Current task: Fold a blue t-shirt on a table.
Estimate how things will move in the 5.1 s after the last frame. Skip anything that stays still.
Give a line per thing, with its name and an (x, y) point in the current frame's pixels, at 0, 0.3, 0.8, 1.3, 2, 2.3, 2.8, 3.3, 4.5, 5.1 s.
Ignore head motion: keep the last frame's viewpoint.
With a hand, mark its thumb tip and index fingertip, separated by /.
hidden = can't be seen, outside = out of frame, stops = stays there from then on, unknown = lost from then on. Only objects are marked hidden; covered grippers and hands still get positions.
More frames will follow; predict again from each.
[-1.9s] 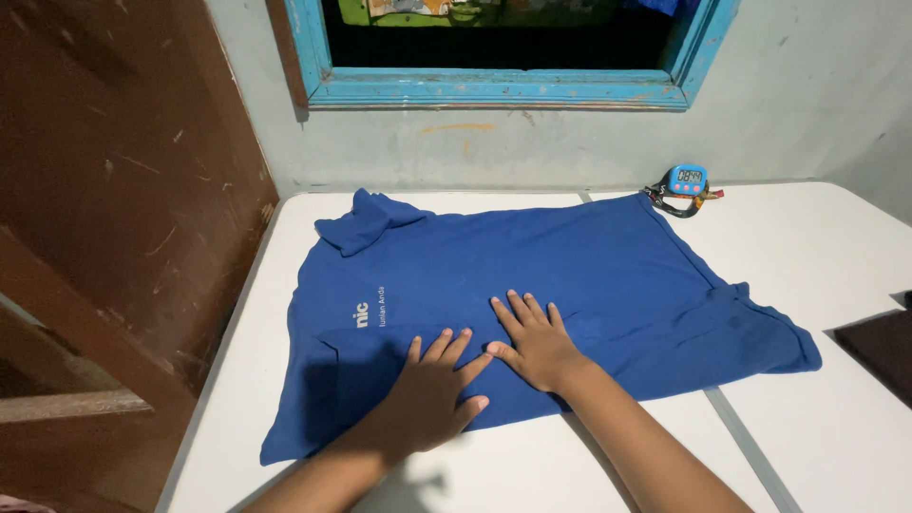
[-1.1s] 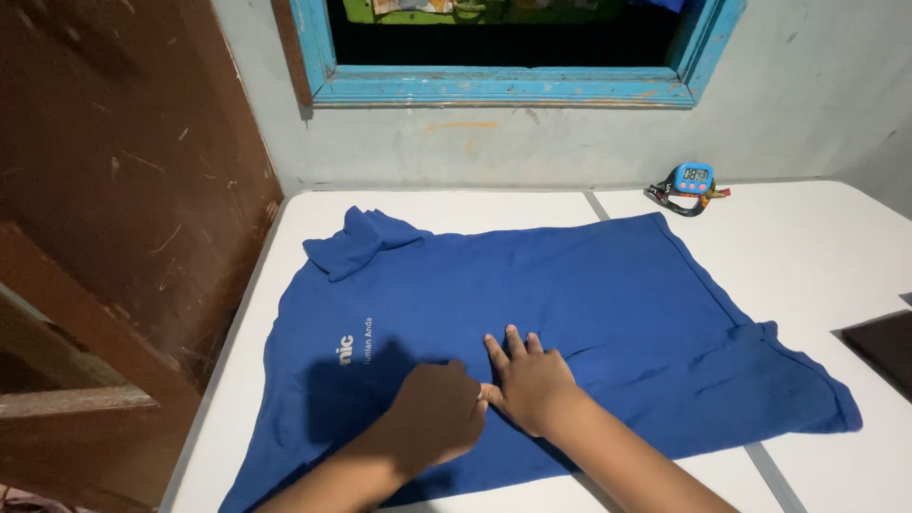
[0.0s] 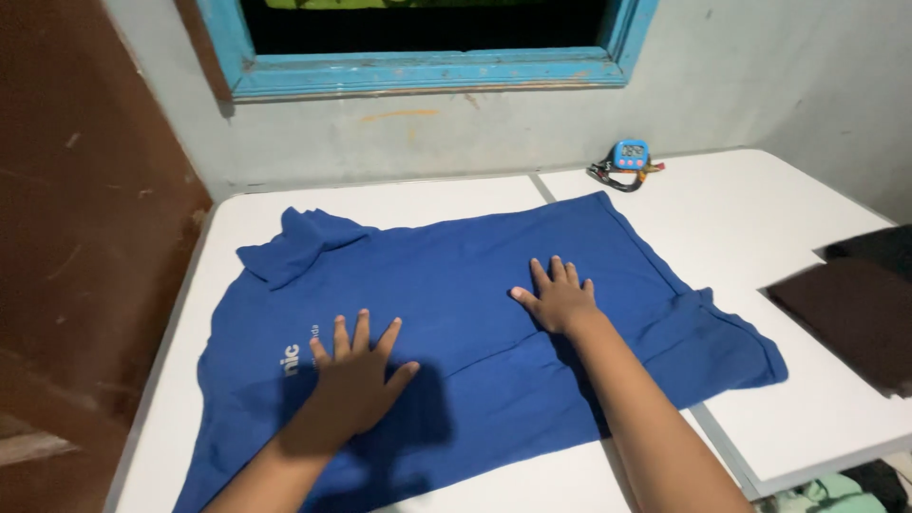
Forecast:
blue t-shirt: (477, 328) (477, 328) (477, 328) (472, 317) (463, 312) (470, 333) (483, 335) (476, 342) (498, 349) (489, 349)
left hand: (415, 370)/(395, 322) (412, 370)/(398, 319) (383, 312)/(374, 291) (291, 254)/(276, 235) (199, 324)/(191, 325) (215, 391)/(225, 382) (182, 401)/(195, 386) (261, 238)/(265, 233) (252, 303)/(258, 301) (252, 301)/(257, 300)
right hand: (513, 291)/(535, 258) (518, 285)/(540, 256) (538, 243)/(550, 239) (571, 212)/(569, 203) (639, 229)/(639, 218) (661, 285)/(660, 275) (684, 278)/(678, 270) (554, 272)/(533, 259) (534, 270)/(553, 242) (258, 404)/(237, 350)

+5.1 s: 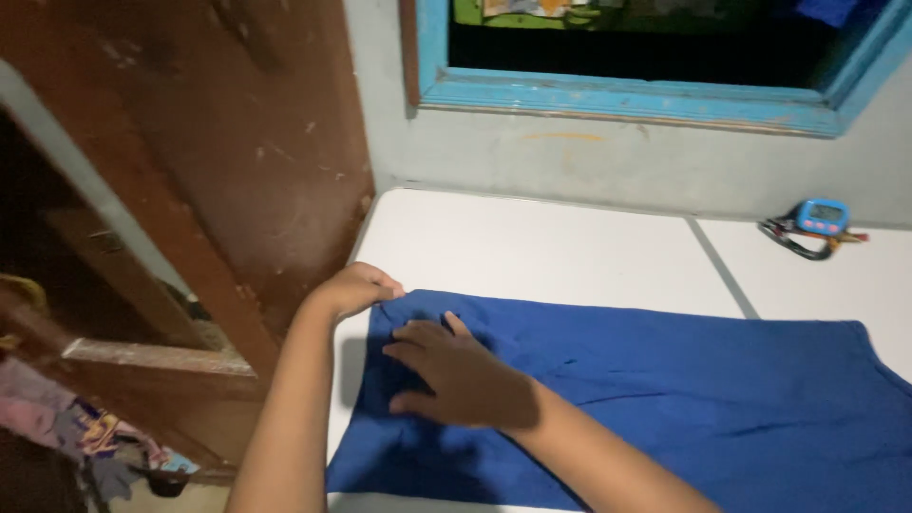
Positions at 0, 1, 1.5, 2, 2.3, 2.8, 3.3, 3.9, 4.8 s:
left hand: (397, 296)/(400, 294) (380, 293)/(395, 280) (425, 277)/(420, 268) (432, 334)/(416, 334) (405, 297)/(406, 302) (407, 295)/(402, 296) (414, 318)/(422, 279) (430, 329)/(423, 282) (464, 407)/(472, 301)
right hand: (402, 408)/(393, 348) (518, 448)/(496, 425) (492, 326)/(491, 274) (537, 338)/(519, 327) (521, 277)/(505, 260) (510, 345)/(524, 337) (520, 337)/(496, 314) (531, 330)/(524, 303) (477, 398)/(480, 318)

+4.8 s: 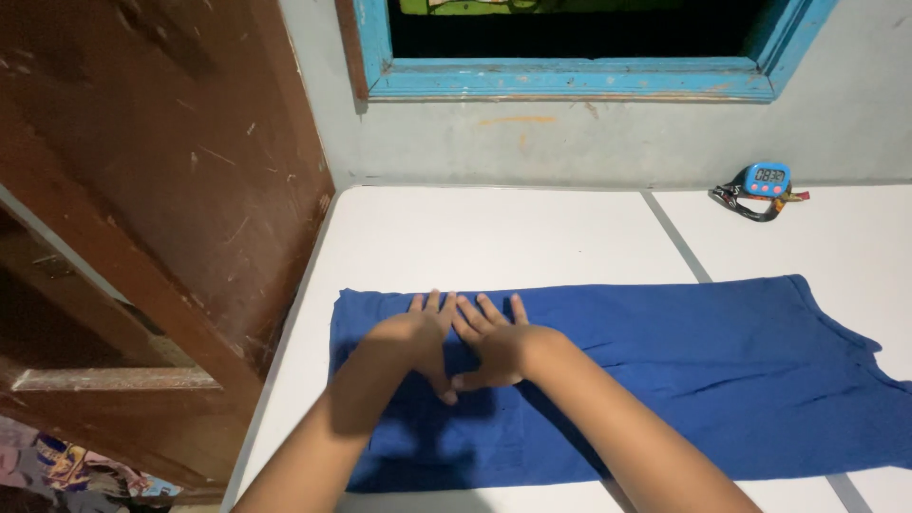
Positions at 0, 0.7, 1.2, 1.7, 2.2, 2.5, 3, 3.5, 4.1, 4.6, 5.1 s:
blue t-shirt: (591, 382) (591, 382) (591, 382) (591, 382) (591, 382) (591, 382) (606, 379) (618, 375) (588, 350) (634, 356) (628, 351)
left hand: (445, 402)/(444, 296) (470, 414)/(460, 298) (468, 414)/(460, 303) (469, 412)/(459, 302) (464, 412)/(458, 303) (424, 334)/(404, 286) (420, 353)/(380, 330) (422, 288)/(412, 260) (435, 241)/(435, 248) (484, 262)/(518, 255) (510, 358)/(476, 280)
right hand: (456, 391)/(453, 312) (502, 367)/(496, 309) (712, 337)/(710, 307) (727, 331)/(738, 307) (726, 330)/(738, 305) (720, 335)/(732, 308) (721, 332)/(734, 305) (723, 333)/(736, 307) (700, 341)/(708, 306) (697, 342)/(705, 308) (593, 329)/(599, 313)

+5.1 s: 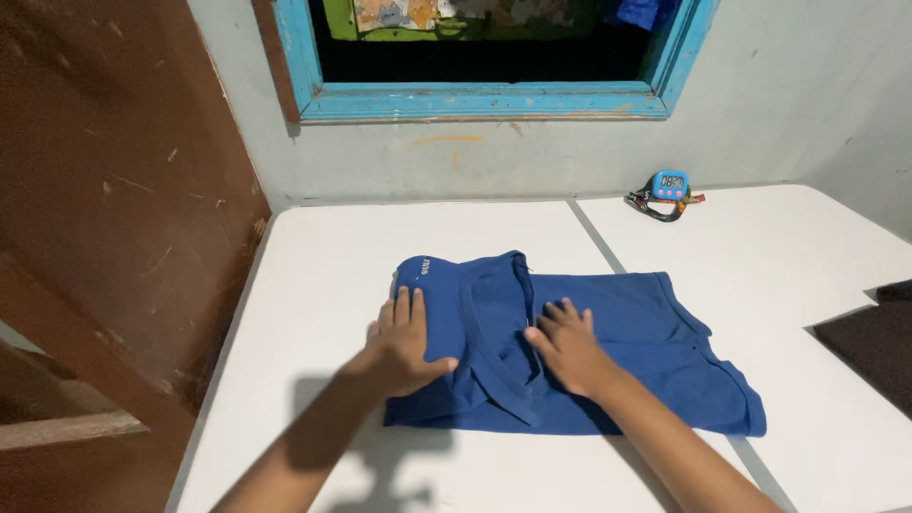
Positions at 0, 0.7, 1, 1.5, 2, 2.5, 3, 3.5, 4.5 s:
blue t-shirt: (563, 349) (565, 346) (566, 352) (573, 353) (570, 354) (558, 334) (492, 303) (490, 307) (489, 324)
left hand: (452, 367)/(416, 294) (482, 366)/(476, 304) (504, 407)/(500, 349) (514, 408)/(518, 368) (439, 331)/(453, 300) (441, 343)/(443, 317) (523, 410)/(503, 376) (443, 411)/(454, 383) (416, 357)/(412, 361)
right hand: (529, 331)/(535, 317) (516, 328)/(519, 289) (541, 331)/(556, 288) (526, 331)/(537, 298) (502, 364)/(496, 331) (513, 399)/(474, 362) (574, 329)/(529, 317) (591, 392)/(602, 377) (575, 309)/(578, 303)

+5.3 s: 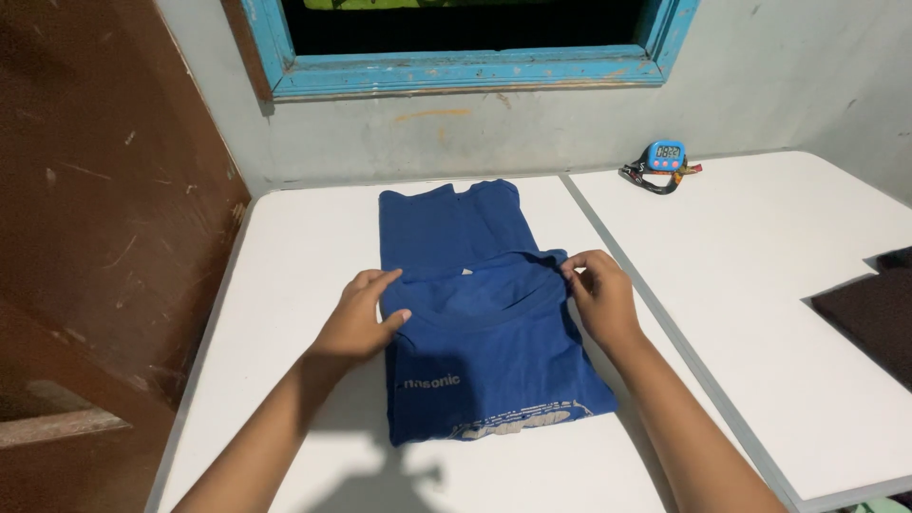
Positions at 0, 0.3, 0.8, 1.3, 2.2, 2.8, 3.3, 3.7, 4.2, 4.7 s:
left hand: (405, 313)/(396, 271) (410, 319)/(393, 278) (466, 337)/(454, 289) (480, 367)/(468, 314) (482, 368)/(469, 316) (481, 367)/(471, 316) (474, 369)/(465, 315) (436, 340)/(437, 299) (378, 316)/(384, 298) (394, 331)/(403, 287)
right hand: (566, 276)/(567, 269) (531, 301)/(543, 272) (480, 343)/(473, 292) (479, 337)/(481, 294) (480, 343)/(472, 303) (484, 337)/(496, 287) (483, 339)/(474, 299) (493, 331)/(486, 286) (591, 321)/(548, 281) (565, 313)/(532, 276)

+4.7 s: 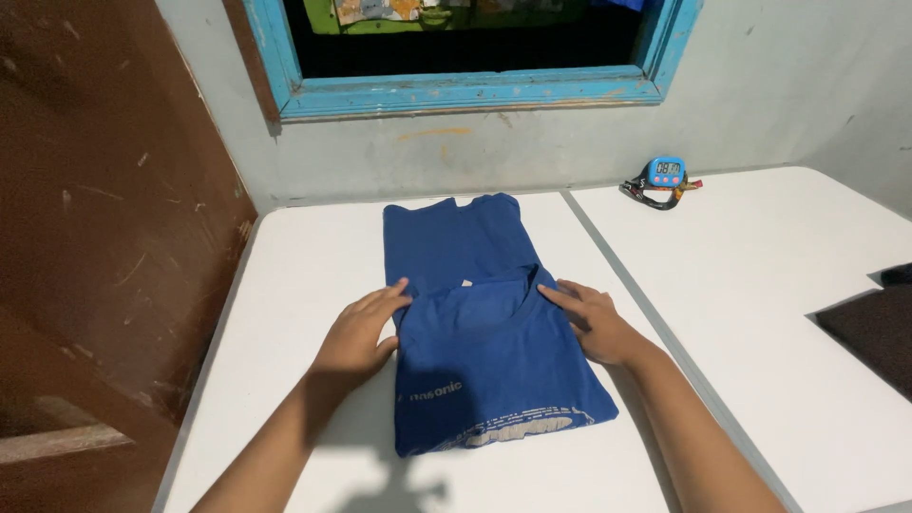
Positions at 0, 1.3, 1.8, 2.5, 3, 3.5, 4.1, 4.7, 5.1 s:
blue t-shirt: (477, 322) (479, 308) (485, 325) (494, 337) (498, 338) (497, 345) (493, 285) (471, 320) (471, 317)
left hand: (399, 344)/(408, 301) (406, 308)/(419, 328) (406, 329)/(416, 337) (414, 338)/(427, 336) (417, 329)/(427, 323) (426, 323)/(424, 318) (418, 307)/(423, 287) (438, 372)/(438, 337) (459, 388)/(463, 352)
right hand: (569, 326)/(536, 289) (554, 299)/(546, 306) (565, 320)/(556, 309) (570, 350)/(562, 345) (578, 348)/(572, 337) (559, 303)/(563, 315) (583, 292)/(583, 274) (550, 314)/(552, 307) (552, 300)/(560, 310)

